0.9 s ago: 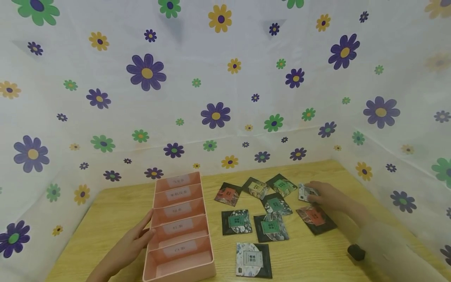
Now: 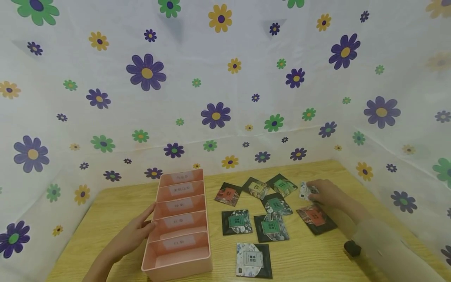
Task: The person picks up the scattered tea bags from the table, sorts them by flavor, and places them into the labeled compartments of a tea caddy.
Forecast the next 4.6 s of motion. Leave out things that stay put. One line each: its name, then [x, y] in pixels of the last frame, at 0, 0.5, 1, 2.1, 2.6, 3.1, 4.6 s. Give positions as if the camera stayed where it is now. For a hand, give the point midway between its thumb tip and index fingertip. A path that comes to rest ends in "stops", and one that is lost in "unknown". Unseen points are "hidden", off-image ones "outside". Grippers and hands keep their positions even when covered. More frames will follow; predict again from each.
white and black tea bag: [309, 192] [310, 191] [316, 190] [311, 180] [280, 187] [250, 200] [186, 240]
right hand: [306, 190] [308, 187] [312, 182] [310, 168] [285, 175] [257, 187] [202, 231]

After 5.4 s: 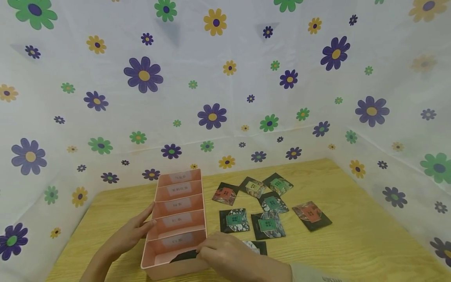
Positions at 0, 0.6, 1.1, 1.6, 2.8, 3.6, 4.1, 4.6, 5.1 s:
white and black tea bag: [256, 248] [256, 248] [256, 248] [256, 248] [249, 258] [247, 266] [248, 267] [248, 267] [242, 252]
right hand: [202, 256] [200, 253] [221, 225] [241, 221] [241, 247] [239, 251] [244, 257] [244, 253] [246, 234]

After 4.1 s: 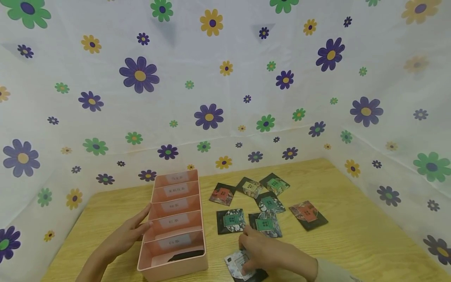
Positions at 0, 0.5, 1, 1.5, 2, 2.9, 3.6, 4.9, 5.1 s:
white and black tea bag: [245, 267] [245, 267] [241, 250] [238, 237] [218, 220] [183, 237] [178, 257] [183, 253] [186, 252]
right hand: [241, 257] [241, 253] [243, 234] [243, 220] [227, 206] [191, 229] [192, 254] [195, 249] [198, 242]

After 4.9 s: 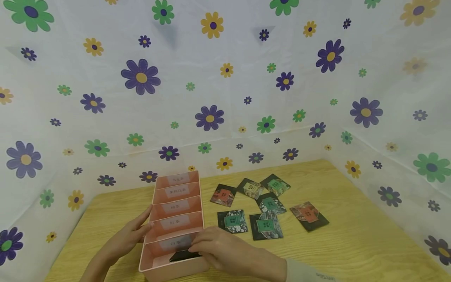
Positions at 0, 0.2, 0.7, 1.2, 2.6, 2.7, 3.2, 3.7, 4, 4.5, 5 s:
red and black tea bag: [309, 216] [309, 216] [309, 216] [309, 216] [309, 216] [309, 216] [310, 215] [311, 212] [308, 206] [278, 195] [231, 200]
right hand: [196, 249] [199, 243] [231, 210] [269, 192] [306, 202] [306, 203] [303, 209] [308, 202] [305, 195] [279, 183] [234, 187]

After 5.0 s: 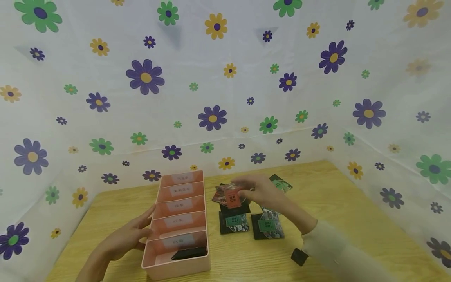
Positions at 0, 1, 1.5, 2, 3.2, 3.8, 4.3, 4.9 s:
red and black tea bag: [233, 199] [192, 206] [191, 223] [190, 231] stops
right hand: [236, 186] [200, 196] [199, 211] [205, 225] [257, 187] [280, 173] stops

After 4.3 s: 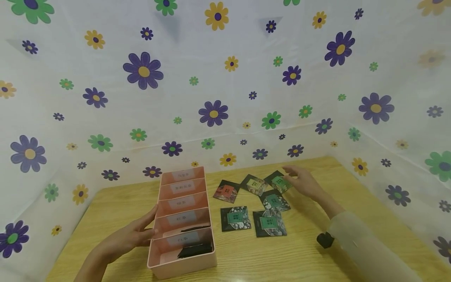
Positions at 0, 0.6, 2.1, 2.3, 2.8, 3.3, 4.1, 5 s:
light green and black tea bag: [278, 182] [278, 182] [284, 182] [286, 183] [289, 183] [291, 184] [297, 187] [299, 187]
right hand: [283, 171] [284, 173] [286, 182] [289, 185] [288, 186] [289, 174] [289, 184] [298, 176]

